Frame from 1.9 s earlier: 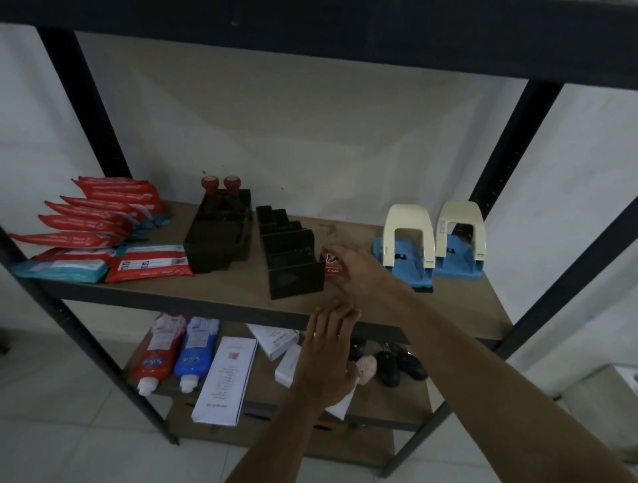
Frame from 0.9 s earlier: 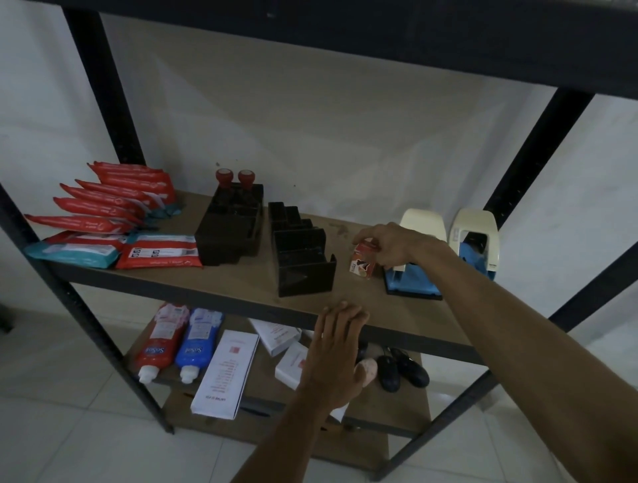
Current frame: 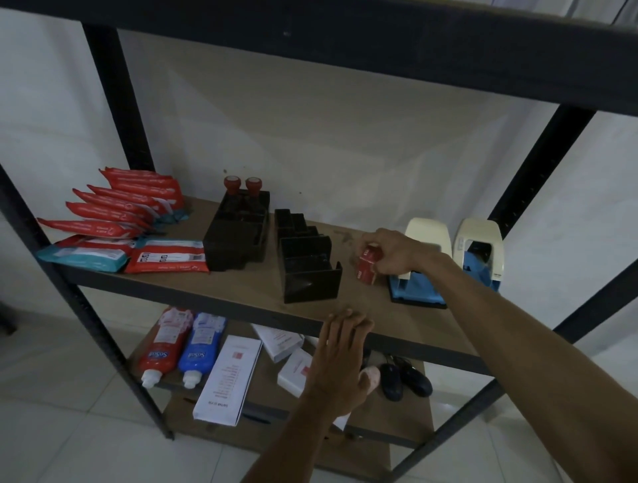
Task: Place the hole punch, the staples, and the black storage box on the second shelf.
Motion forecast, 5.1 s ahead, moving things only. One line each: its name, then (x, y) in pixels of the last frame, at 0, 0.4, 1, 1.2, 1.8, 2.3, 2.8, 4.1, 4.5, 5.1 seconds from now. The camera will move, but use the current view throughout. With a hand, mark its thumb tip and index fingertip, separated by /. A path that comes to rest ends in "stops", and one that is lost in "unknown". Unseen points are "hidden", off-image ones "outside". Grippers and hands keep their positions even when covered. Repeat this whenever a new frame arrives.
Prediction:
black tiered desk organizer: (306, 259) (306, 259) (306, 259) (306, 259) (305, 259) (340, 243) (327, 235) (332, 229) stops
left hand: (373, 371)/(370, 319) (373, 371)/(370, 319) (374, 371)/(371, 320) (375, 370)/(371, 318) (349, 368)/(358, 322) (293, 355)/(298, 304) (297, 354)/(302, 304) (285, 367)/(288, 315) (281, 349)/(286, 298) (264, 354)/(271, 299)
right hand: (378, 269)/(360, 258) (368, 265)/(360, 247) (382, 269)/(356, 254) (382, 271)/(356, 252) (311, 282)/(315, 250) (304, 260)/(314, 254) (286, 229)/(289, 205) (188, 237)/(250, 213) (242, 242)/(245, 209) (257, 235)/(245, 197)

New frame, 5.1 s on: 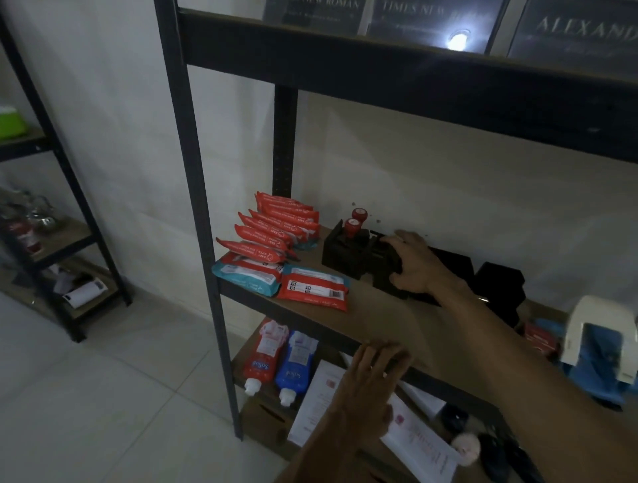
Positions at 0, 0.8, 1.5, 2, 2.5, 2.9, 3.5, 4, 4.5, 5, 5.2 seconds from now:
teal-topped red wet wipes pack: (248, 273) (248, 273) (262, 249) (272, 238) (271, 232) (268, 231) (263, 255) stops
red and teal wet wipes pack: (314, 287) (314, 287) (314, 287) (314, 287) (314, 287) (314, 287) (329, 286) (282, 269) (280, 221) (280, 225) (274, 221)
left hand: (400, 412)/(413, 355) (288, 320)/(295, 282) (252, 276)/(272, 236) (277, 249)/(278, 219) (271, 227)/(261, 216) (283, 254)/(260, 244) (306, 301)/(322, 284) (259, 258)/(260, 253) (268, 207)/(265, 208) (280, 238)/(274, 211) (279, 229)/(270, 207)
right hand: (395, 280)/(385, 239) (338, 323)/(338, 316) (331, 313)/(342, 317) (332, 314)/(342, 318) (334, 312)/(349, 292) (335, 312)/(351, 294) (342, 308)/(362, 291) (358, 295)/(366, 288) (352, 298)/(361, 296) (354, 302)/(358, 300) (353, 301)/(356, 299)

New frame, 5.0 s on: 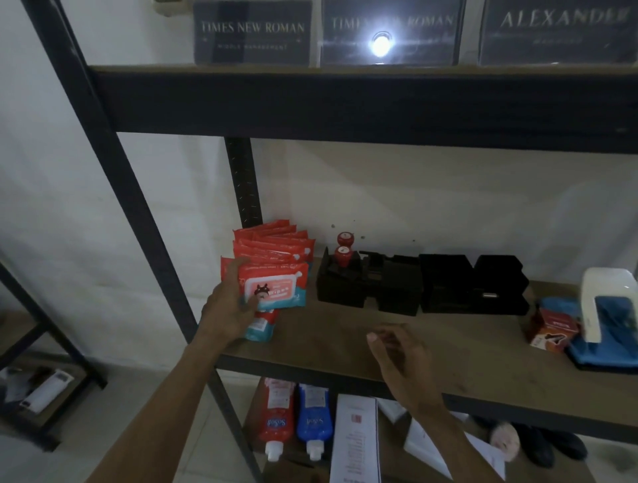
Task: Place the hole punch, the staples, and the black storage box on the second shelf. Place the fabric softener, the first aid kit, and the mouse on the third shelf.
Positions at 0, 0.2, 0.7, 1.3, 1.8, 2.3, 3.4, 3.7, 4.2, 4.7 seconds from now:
teal-topped red wet wipes pack: (259, 325) (259, 325) (259, 325) (240, 317) (237, 309) (252, 298) stops
left hand: (269, 290)/(254, 261) (266, 280)/(248, 257) (267, 303)/(240, 276) (268, 350)/(262, 311) (258, 347)/(267, 319) (279, 299)/(275, 290) (300, 304)/(272, 270) (306, 367)/(288, 331) (296, 391)/(287, 352) (292, 473)/(290, 437)
right hand: (370, 342)/(372, 336) (369, 341)/(370, 336) (364, 349)/(371, 337) (365, 350)/(371, 341) (346, 374)/(355, 343) (344, 375)/(354, 344) (345, 373)/(356, 346) (352, 376)/(357, 346) (370, 404)/(377, 360) (362, 434)/(367, 401)

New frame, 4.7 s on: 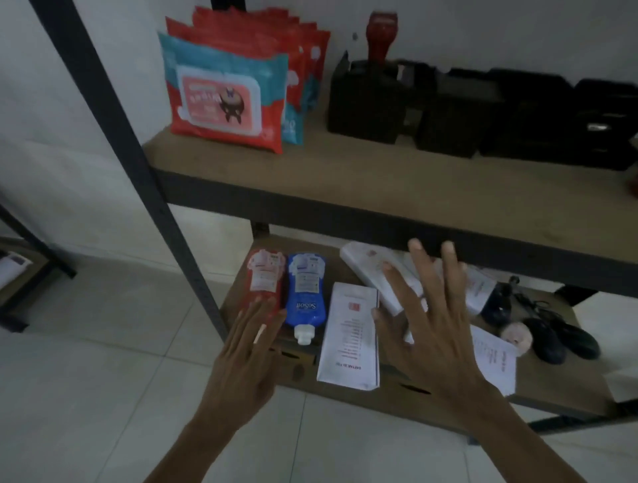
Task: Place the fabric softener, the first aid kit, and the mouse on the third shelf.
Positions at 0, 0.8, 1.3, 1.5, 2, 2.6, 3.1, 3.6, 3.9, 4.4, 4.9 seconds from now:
red fabric softener bottle: (263, 286) (263, 286) (263, 286) (267, 293) (264, 280) (268, 254) (267, 274) stops
blue fabric softener bottle: (305, 294) (305, 294) (305, 294) (305, 294) (305, 294) (305, 294) (305, 294) (303, 301) (304, 281) (304, 255) (307, 245)
left hand: (279, 352)/(278, 311) (305, 375)/(303, 353) (270, 333)/(259, 314) (272, 332)/(264, 314) (264, 294)/(249, 274) (272, 254)/(263, 225) (304, 362)/(316, 329) (297, 344)/(307, 324) (297, 305)/(305, 290) (308, 251)/(316, 237) (307, 240)/(315, 216)
right hand: (379, 307)/(394, 263) (378, 371)/(389, 351) (373, 368)/(383, 354) (373, 364)/(381, 349) (372, 366)/(381, 352) (373, 364)/(383, 352) (372, 367)/(381, 350) (370, 369)/(380, 352) (371, 367)/(381, 353) stops

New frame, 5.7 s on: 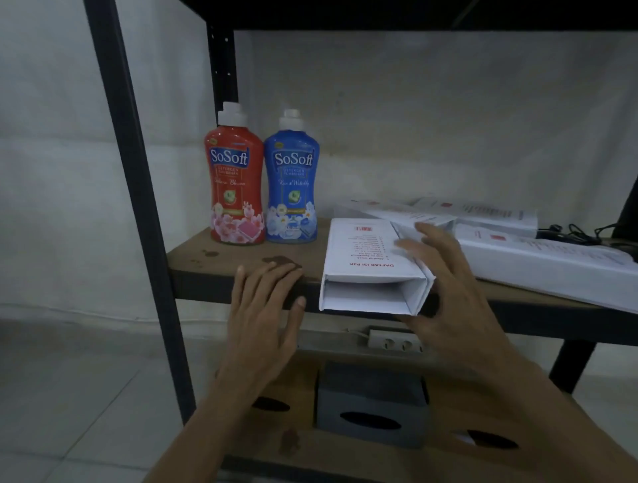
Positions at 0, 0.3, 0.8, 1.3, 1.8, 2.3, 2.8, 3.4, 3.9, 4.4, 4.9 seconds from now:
white first aid box: (373, 264) (363, 185) (335, 193) (338, 192) (338, 192) (338, 192) (338, 192) (343, 189) (374, 187) stops
white first aid box: (399, 216) (399, 216) (399, 216) (399, 216) (410, 209) (416, 181) (389, 182) (399, 185) stops
white first aid box: (548, 265) (548, 265) (548, 265) (548, 265) (548, 265) (548, 265) (548, 265) (548, 265) (548, 265) (619, 276) (593, 250)
left hand: (302, 301)/(297, 273) (309, 297)/(297, 274) (310, 297)/(296, 275) (307, 292)/(294, 275) (307, 292)/(294, 276) (307, 291)/(292, 278) (308, 290)/(296, 277) (320, 290)/(306, 276) (364, 298)/(346, 277) (449, 310)/(429, 284) (447, 305)/(430, 284)
right hand: (390, 308)/(400, 242) (383, 173)/(403, 146) (340, 190)/(357, 156) (411, 210)/(412, 175) (405, 221)/(419, 189) (399, 118)/(436, 117) (380, 149)/(392, 120) (355, 146)/(367, 127) (393, 144)/(408, 102) (577, 269)/(557, 218) (622, 257)/(600, 214)

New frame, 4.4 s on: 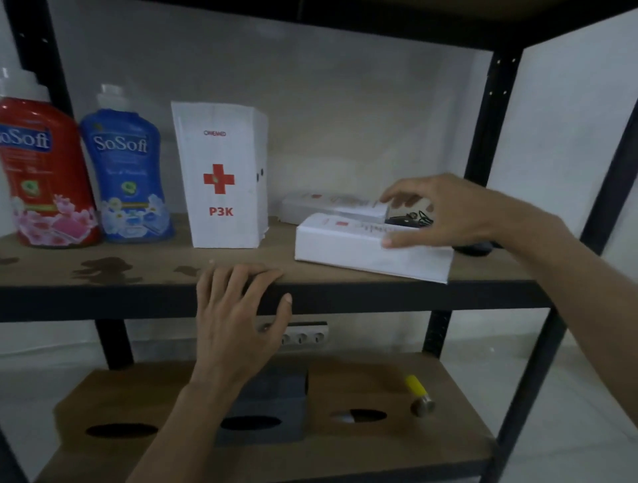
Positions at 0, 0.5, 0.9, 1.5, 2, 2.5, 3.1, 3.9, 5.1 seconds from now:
white first aid box: (373, 247) (371, 225) (330, 174) (311, 180) (304, 179) stops
white first aid box: (334, 207) (334, 207) (334, 207) (334, 207) (334, 207) (334, 207) (343, 222) (342, 200) (376, 185)
left hand: (286, 298)/(272, 274) (286, 293)/(273, 273) (285, 292)/(274, 275) (289, 289)/(275, 274) (288, 286)/(274, 275) (337, 301)/(324, 275) (363, 312)/(349, 277) stops
right hand: (384, 247)/(379, 202) (419, 233)/(405, 196) (339, 114)/(347, 83) (320, 137)/(325, 101) (307, 138)/(319, 115) (366, 203)/(358, 182) (336, 235)/(349, 206) (337, 211)/(355, 192) (381, 201)/(392, 195)

